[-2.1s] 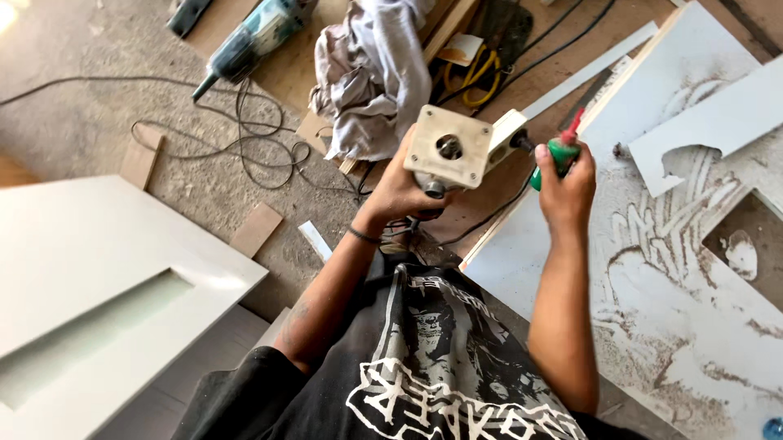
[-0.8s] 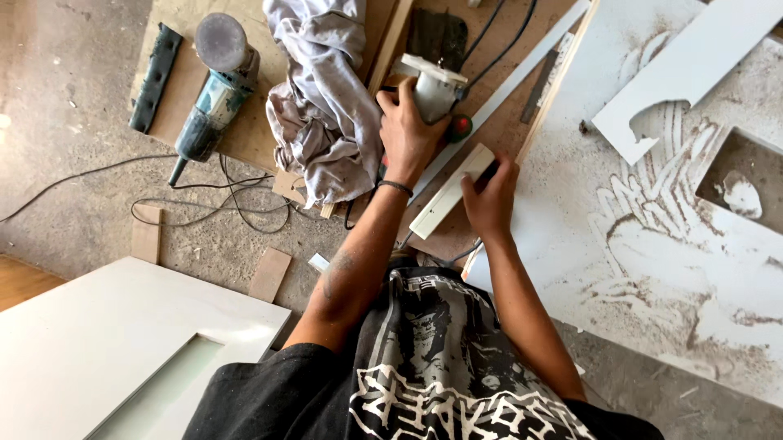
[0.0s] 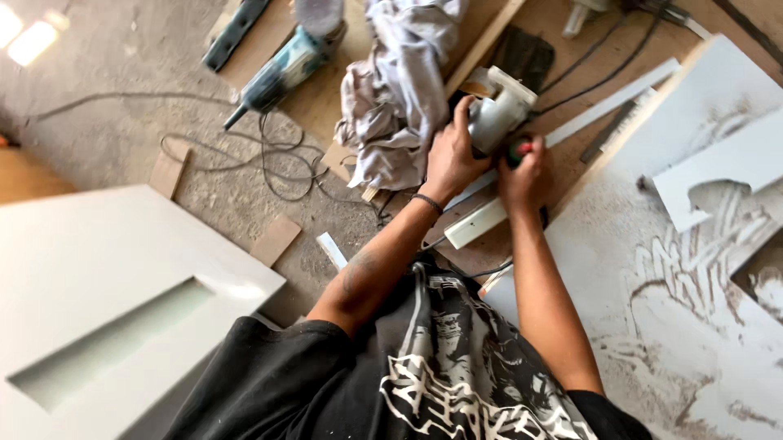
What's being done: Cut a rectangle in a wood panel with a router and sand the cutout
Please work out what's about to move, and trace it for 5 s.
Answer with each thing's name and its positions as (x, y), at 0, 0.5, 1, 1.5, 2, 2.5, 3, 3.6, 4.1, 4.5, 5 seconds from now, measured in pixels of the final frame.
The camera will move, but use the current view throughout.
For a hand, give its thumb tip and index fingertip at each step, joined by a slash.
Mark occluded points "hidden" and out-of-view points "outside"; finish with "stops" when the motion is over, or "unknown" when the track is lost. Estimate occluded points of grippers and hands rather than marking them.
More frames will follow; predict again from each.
handheld trim router: (492, 117) (386, 255) (245, 330) (283, 113) (312, 76) (306, 65) (306, 64) (320, 92) (307, 83) stops
green glue bottle with red nozzle: (520, 150) (518, 142) (513, 138) (514, 152) (434, 140) outside stops
light grey cloth: (410, 67) (410, 67) (410, 67) (410, 67) (410, 67) (410, 67) (410, 67) (416, 37) (288, 1) (361, 33) (388, 24)
stained pinkish rag: (371, 128) (371, 128) (371, 128) (371, 128) (371, 128) (371, 128) (371, 128) (371, 128) (371, 128) (371, 128) (389, 129)
left hand: (491, 160)/(467, 97) (416, 274)/(368, 196) (298, 305)/(239, 279) (319, 149)/(302, 100) (344, 122)/(327, 70) (344, 105)/(326, 67) (339, 104)/(321, 70) (337, 116)/(319, 71) (330, 118)/(331, 77) (360, 80)/(366, 64) (380, 168)/(399, 116)
right hand: (501, 155)/(530, 138) (499, 148)/(522, 134) (502, 150)/(525, 127) (500, 154)/(520, 138) (421, 141)/(444, 123) outside outside (407, 133)/(421, 128) (283, 113)/(280, 93) (388, 113)/(390, 109) (430, 102)/(430, 95)

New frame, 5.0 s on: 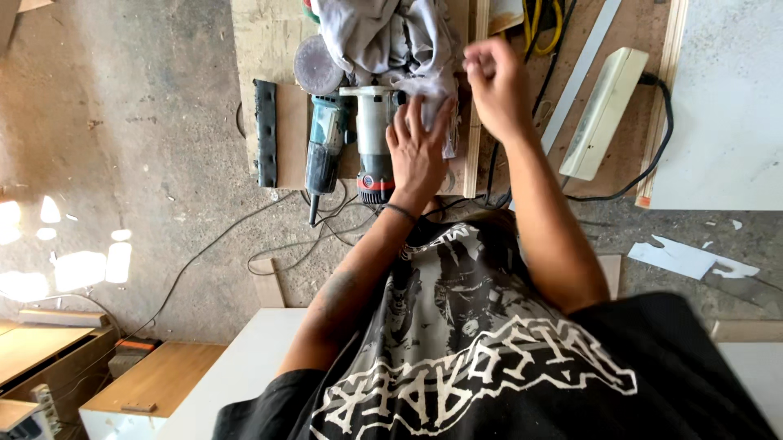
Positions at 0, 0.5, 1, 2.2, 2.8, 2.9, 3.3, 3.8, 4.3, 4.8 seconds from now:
stained pinkish rag: (440, 122) (418, 96) (414, 107) (409, 116) stops
sanding block: hidden (435, 127) (460, 160) outside outside outside outside outside outside outside
left hand: (455, 161)/(446, 103) (413, 120)/(408, 88) (400, 121)/(382, 91) outside outside outside outside outside outside/(749, 107) outside/(767, 125)
right hand: (472, 67)/(468, 60) (437, 164)/(451, 91) (467, 167)/(477, 173) outside outside outside outside outside outside outside

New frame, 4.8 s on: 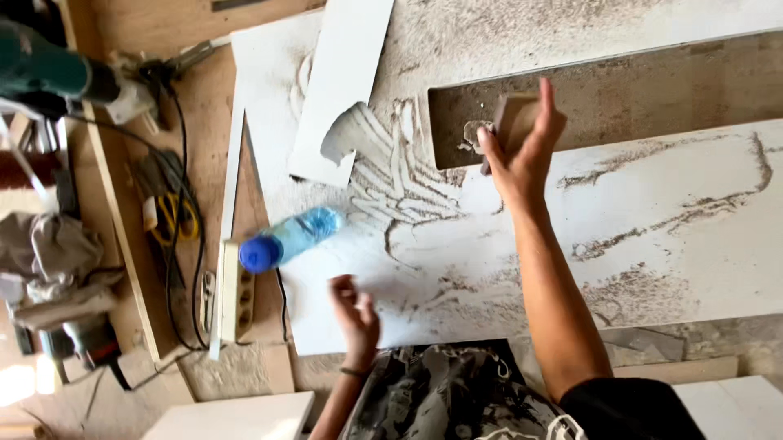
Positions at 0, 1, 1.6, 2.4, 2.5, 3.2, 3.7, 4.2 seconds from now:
sanding block: (511, 128) (441, 46) (463, 44) (537, 20) (485, 35) (581, 23) (564, 24) (665, 64)
left hand: (366, 289)/(351, 277) (398, 70)/(402, 68) (400, 72)/(402, 69) (416, 69)/(413, 71) (416, 70)/(414, 73) (413, 68)/(416, 72) (409, 68)/(416, 75) (467, 118)/(475, 90)
right hand: (483, 127)/(551, 85) (461, 28)/(470, 16) (474, 30)/(474, 19) (528, 0)/outside (513, 7)/(518, 1) (601, 6)/outside (578, 5)/outside (709, 33)/(723, 22)

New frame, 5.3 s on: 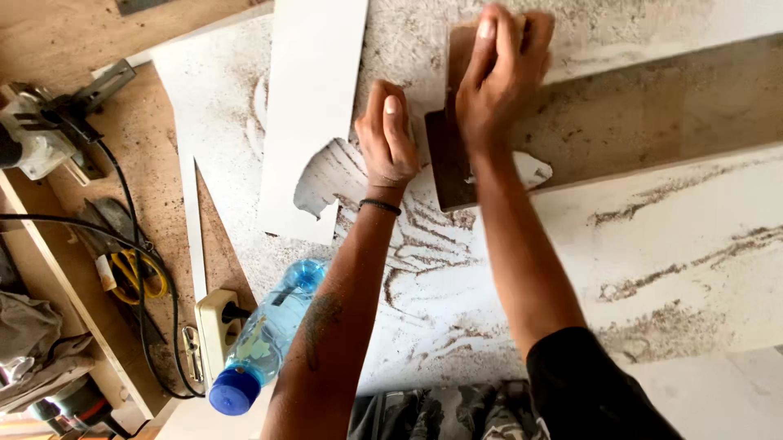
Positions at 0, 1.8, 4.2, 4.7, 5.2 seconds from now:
sanding block: (471, 59) hidden outside outside outside
left hand: (386, 97)/(404, 115) (469, 115)/(442, 106) (455, 112)/(428, 114) (455, 116)/(423, 120) (446, 115)/(417, 118)

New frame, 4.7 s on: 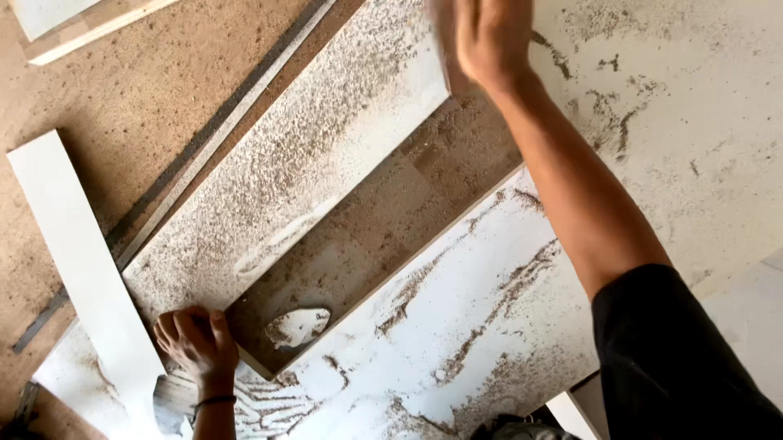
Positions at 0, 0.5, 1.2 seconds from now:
sanding block: (493, 23) (534, 31) (526, 223)
left hand: (213, 309)/(201, 317) (219, 302)/(204, 313) (352, 307)/(339, 309)

